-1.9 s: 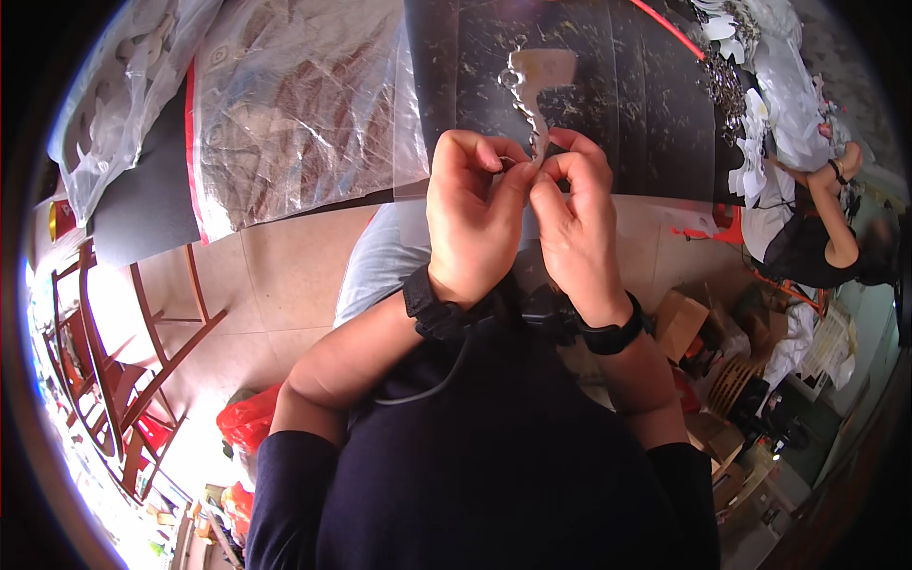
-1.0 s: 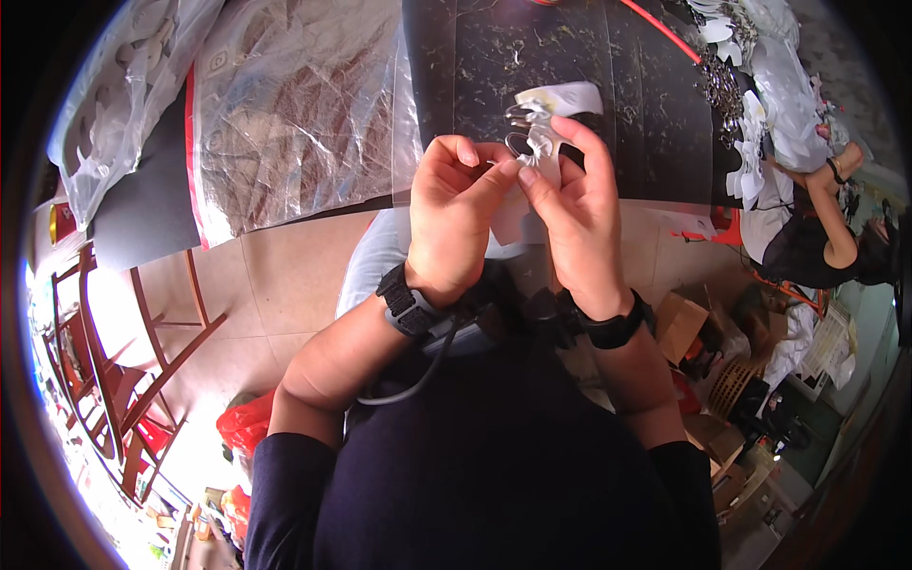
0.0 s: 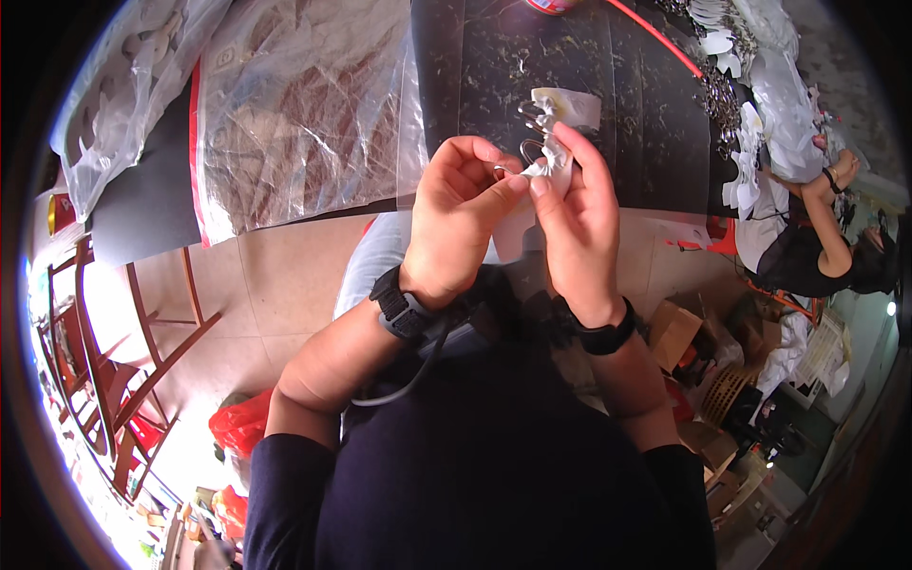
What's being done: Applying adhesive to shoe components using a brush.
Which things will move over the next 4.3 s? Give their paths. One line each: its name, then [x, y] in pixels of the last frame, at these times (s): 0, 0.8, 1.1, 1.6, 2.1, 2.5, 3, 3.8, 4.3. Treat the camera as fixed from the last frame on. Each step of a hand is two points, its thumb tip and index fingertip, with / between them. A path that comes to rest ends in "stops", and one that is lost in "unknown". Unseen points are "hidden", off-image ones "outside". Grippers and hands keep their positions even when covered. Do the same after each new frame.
white shoe piece with metal rings: [553, 157] [540, 158] [545, 168] [512, 199] [507, 188] [498, 198] [495, 183] [492, 187] [487, 188]
left hand: [519, 179]/[495, 152] [502, 191]/[482, 143] [495, 185]/[477, 152] [502, 183]/[505, 151] [499, 176]/[488, 149] [486, 172]/[494, 149] [499, 192]/[483, 146] [464, 167]/[461, 123] [479, 170]/[485, 140]
right hand: [535, 181]/[558, 127] [546, 180]/[556, 127] [553, 188]/[572, 143] [524, 188]/[524, 187] [515, 180]/[521, 170] [524, 182]/[529, 181] [521, 166]/[523, 168] [535, 172]/[521, 141] [520, 171]/[512, 163]

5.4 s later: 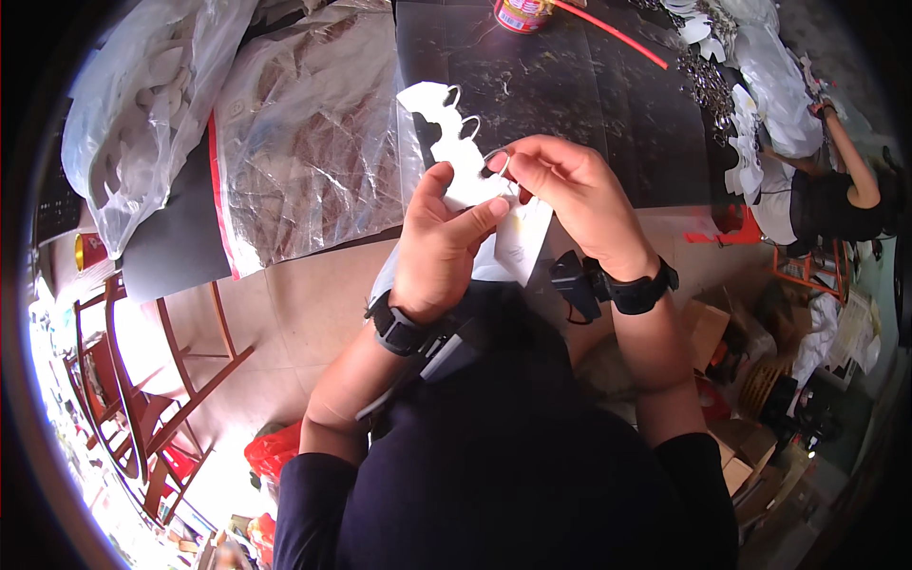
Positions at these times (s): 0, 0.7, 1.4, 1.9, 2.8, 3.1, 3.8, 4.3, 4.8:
white shoe piece with metal rings: [470, 174] [463, 170] [456, 167] [459, 239] [496, 192] [497, 185] [484, 161] [513, 160] [525, 151]
left hand: [500, 202]/[474, 164] [492, 197]/[482, 154] [490, 208]/[474, 161] [465, 261]/[471, 232] [460, 230]/[506, 222] [458, 215]/[450, 117] [472, 138]/[486, 122] [485, 139]/[484, 118] [503, 148]/[496, 114]
right hand: [509, 162]/[497, 164] [527, 202]/[518, 163] [516, 194]/[517, 173] [533, 254]/[525, 246] [559, 177]/[556, 133] [554, 148]/[553, 110] [565, 186]/[549, 158] [575, 186]/[576, 149] [594, 164]/[591, 146]

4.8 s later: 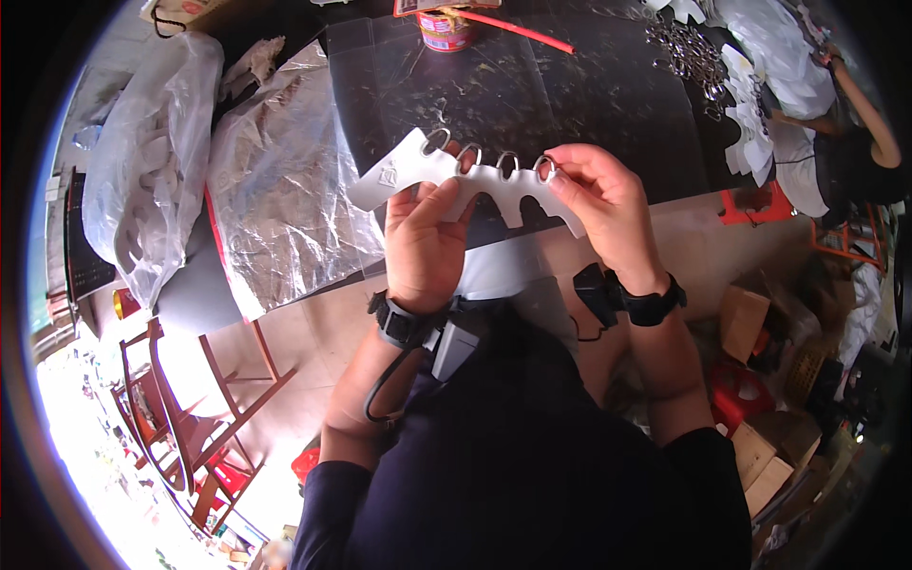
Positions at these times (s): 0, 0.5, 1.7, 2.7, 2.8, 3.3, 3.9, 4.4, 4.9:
white shoe piece with metal rings: [473, 178] [478, 181] [451, 189] [450, 189] [449, 188] [463, 185] [600, 254] [772, 100] hidden
left hand: [448, 181]/[440, 146] [455, 180]/[449, 150] [433, 172]/[448, 160] [417, 167]/[434, 159] [414, 168]/[435, 159] [431, 189]/[442, 170] [581, 220]/[576, 181] [583, 271]/[593, 244] [310, 287]/[323, 271]
right hand: [552, 176]/[547, 157] [563, 175]/[556, 160] [477, 150]/[477, 143] [472, 143]/[460, 142] [480, 142]/[466, 135] [511, 181]/[501, 169] [666, 276]/[645, 256] [781, 101]/[774, 96] [790, 105]/[794, 101]

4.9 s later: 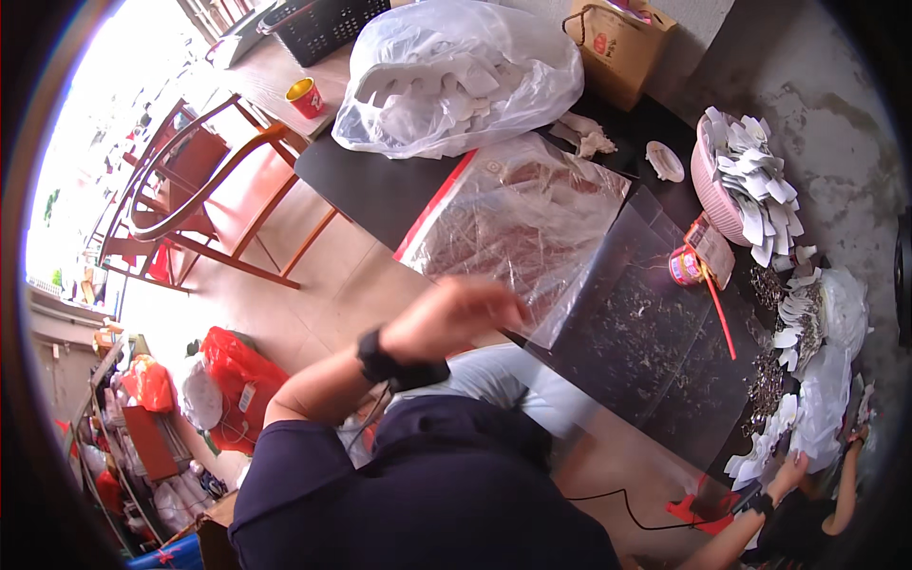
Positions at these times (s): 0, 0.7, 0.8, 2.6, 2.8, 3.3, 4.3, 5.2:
stack of white shoe pieces: [425, 78] [439, 67] [437, 64] [531, 201] stops
white notched shoe piece: hidden hidden hidden [560, 178] [564, 198] [673, 298] [703, 304] [703, 304]
red-handled glue brush: [718, 306] [718, 306] [718, 306] [718, 306] [718, 306] [718, 306] [730, 283] [734, 276]
left hand: [509, 313]/[518, 311] [407, 86]/[400, 63] [410, 81]/[404, 60] [477, 167]/[481, 158] [492, 165]/[495, 160] [616, 257]/[626, 244] [590, 351]/[623, 310] [587, 358]/[623, 312]
right hand: [793, 452]/[798, 452] [568, 296]/[572, 278] [553, 273]/[556, 245] [551, 211]/[562, 203] [577, 234]/[583, 233] [680, 336]/[677, 337] [733, 274]/[725, 283] [736, 261]/[723, 275]

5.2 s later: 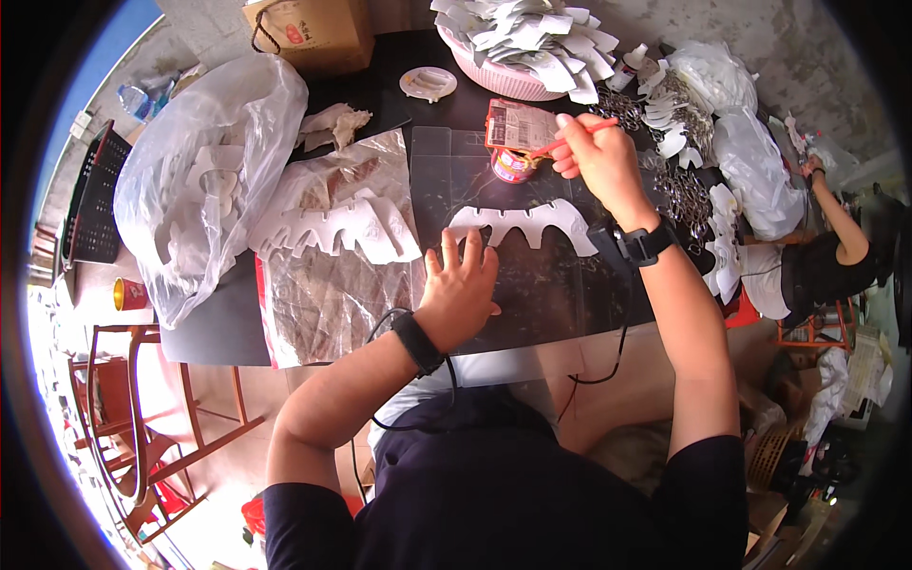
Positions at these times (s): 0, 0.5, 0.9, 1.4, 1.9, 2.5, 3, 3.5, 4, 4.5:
red-handled glue brush: [566, 140] [558, 162] [563, 164] [565, 156] [542, 163] [573, 171] [558, 164] [553, 163] [592, 160] [605, 170]
left hand: [491, 311]/[488, 249] [513, 302]/[513, 233] [544, 238]/[540, 172] [547, 237]/[536, 171] [556, 226]/[539, 171] stops
right hand: [558, 124]/[557, 144] [562, 155]/[553, 155] [562, 144]/[558, 157] [560, 139]/[561, 160] [557, 134]/[568, 156] [608, 140]/[593, 153] [574, 152]/[573, 150] [571, 131]/[571, 137] [641, 125]/[618, 135] [647, 144]/[633, 147]

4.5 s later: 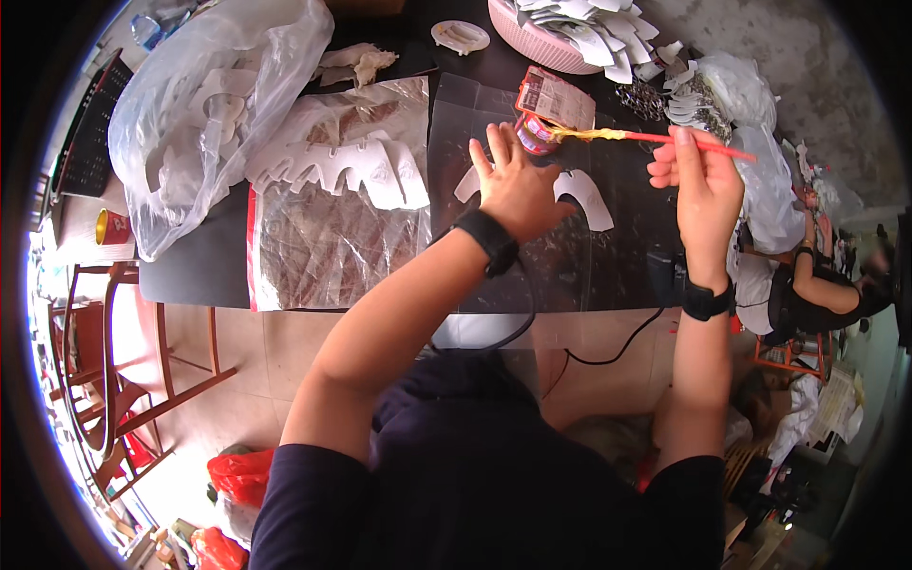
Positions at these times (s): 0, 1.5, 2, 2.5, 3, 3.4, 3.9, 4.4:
red-handled glue brush: [658, 138] [683, 132] [610, 168] [564, 180] [601, 190] [632, 194] [650, 203] [649, 209]
right hand: [686, 131]/[669, 131] [735, 154]/[708, 135] [665, 170]/[639, 164] [599, 174]/[581, 174] [630, 184]/[613, 185] [658, 187]/[644, 189] [666, 204]/[654, 198] [663, 213]/[652, 208]

